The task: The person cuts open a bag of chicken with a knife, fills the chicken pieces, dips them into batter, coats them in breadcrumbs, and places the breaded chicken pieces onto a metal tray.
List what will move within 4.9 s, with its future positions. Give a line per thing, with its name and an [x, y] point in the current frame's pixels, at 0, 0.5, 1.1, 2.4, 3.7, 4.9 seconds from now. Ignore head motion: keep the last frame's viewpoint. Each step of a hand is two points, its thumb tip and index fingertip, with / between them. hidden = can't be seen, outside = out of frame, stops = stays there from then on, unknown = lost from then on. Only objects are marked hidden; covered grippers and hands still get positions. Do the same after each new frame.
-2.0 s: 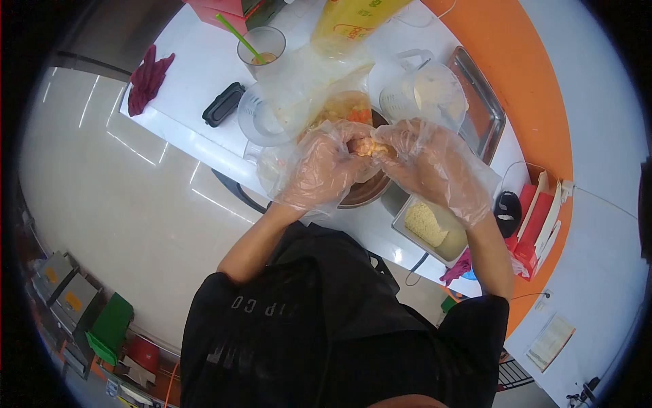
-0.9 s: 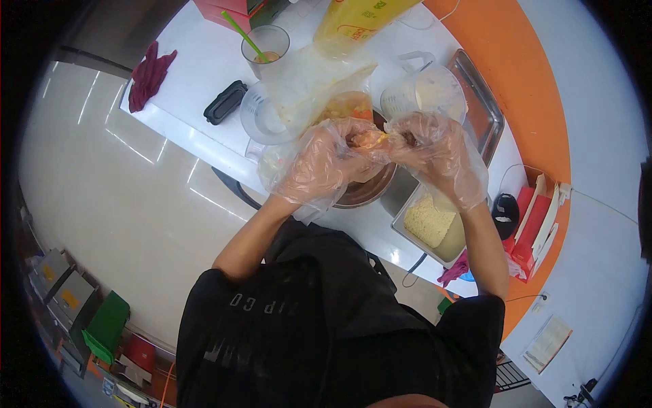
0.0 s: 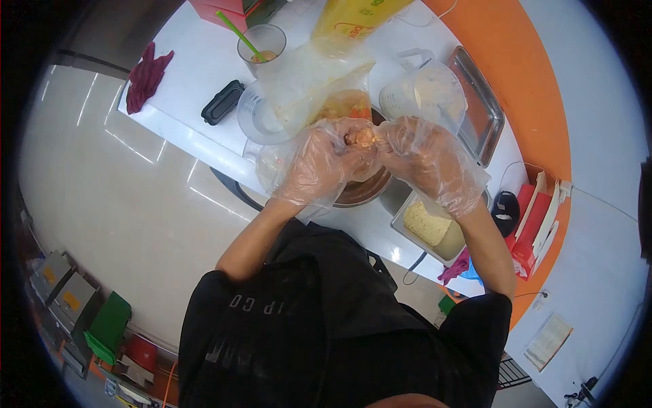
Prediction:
raw chicken piece: [362, 138] [367, 140] [456, 113] [407, 107] [402, 101] [420, 114]
left hand: [370, 148]/[367, 133] [361, 150]/[364, 131] [339, 141]/[338, 125] [340, 149]/[342, 133] [346, 147]/[348, 132] [348, 152]/[352, 137]
right hand: [389, 152]/[385, 137] [397, 157]/[399, 145] [492, 118]/[496, 112] [427, 101]/[440, 103] [417, 95]/[428, 99] [438, 111]/[446, 116]

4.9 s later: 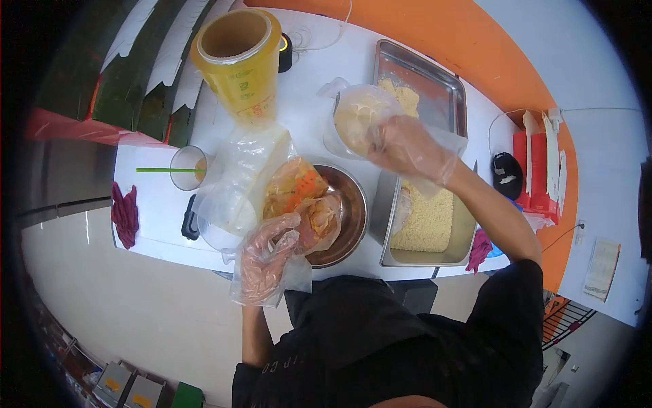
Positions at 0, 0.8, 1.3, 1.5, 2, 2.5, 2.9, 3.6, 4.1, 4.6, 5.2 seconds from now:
raw chicken piece: [367, 141] [362, 142] [369, 144] [360, 133] [403, 115] [449, 191] [428, 199] stops
left hand: [296, 239]/[294, 223] [302, 242]/[301, 225] [303, 246]/[302, 230] [312, 249]/[312, 232] [321, 264]/[320, 246] [374, 263]/[374, 247] [419, 268]/[423, 252] [417, 216]/[409, 195] [405, 215]/[400, 192] [405, 214]/[396, 190] [403, 213]/[393, 190]
right hand: [369, 145]/[381, 143] [369, 136]/[384, 132] [377, 147]/[392, 145] [371, 115]/[387, 115] [456, 132]/[472, 125] [483, 214]/[490, 208] [480, 227]/[481, 218] [432, 229]/[440, 206] [423, 246]/[437, 240] [430, 242]/[426, 233] [422, 247]/[421, 233]

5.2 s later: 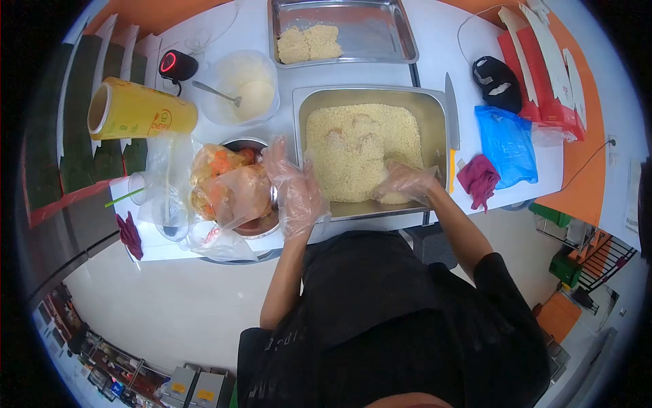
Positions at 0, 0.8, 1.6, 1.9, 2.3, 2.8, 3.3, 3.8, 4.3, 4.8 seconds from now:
right hand: [372, 193]/[381, 176] [353, 192]/[368, 183] [344, 187]/[353, 182] [333, 201]/[344, 190] [359, 172]/[372, 154] [360, 192]/[374, 173] [348, 206]/[370, 202] [340, 197]/[351, 180] [334, 209]/[359, 199] [369, 163]/[378, 142]

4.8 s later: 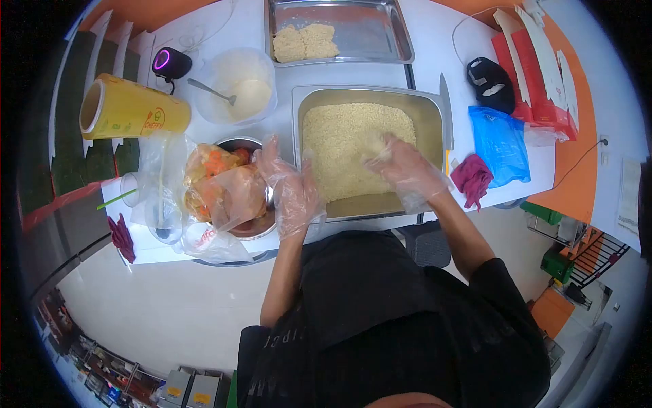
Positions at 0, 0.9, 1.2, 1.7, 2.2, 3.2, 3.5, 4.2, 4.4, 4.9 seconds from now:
left hand: [306, 163]/[272, 141] [313, 177]/[301, 171] [311, 169]/[300, 163] [317, 182]/[301, 167] [310, 165]/[296, 155] [314, 179]/[311, 165] [313, 181]/[307, 163] [306, 157]/[272, 135] stops
right hand: [366, 163]/[374, 142] [353, 127]/[361, 110] [357, 143]/[361, 122] [358, 122]/[367, 109] [313, 143]/[311, 123] [309, 142]/[311, 125] [308, 143]/[308, 123] [340, 149]/[330, 116] [345, 162]/[329, 131] [355, 160]/[344, 133]

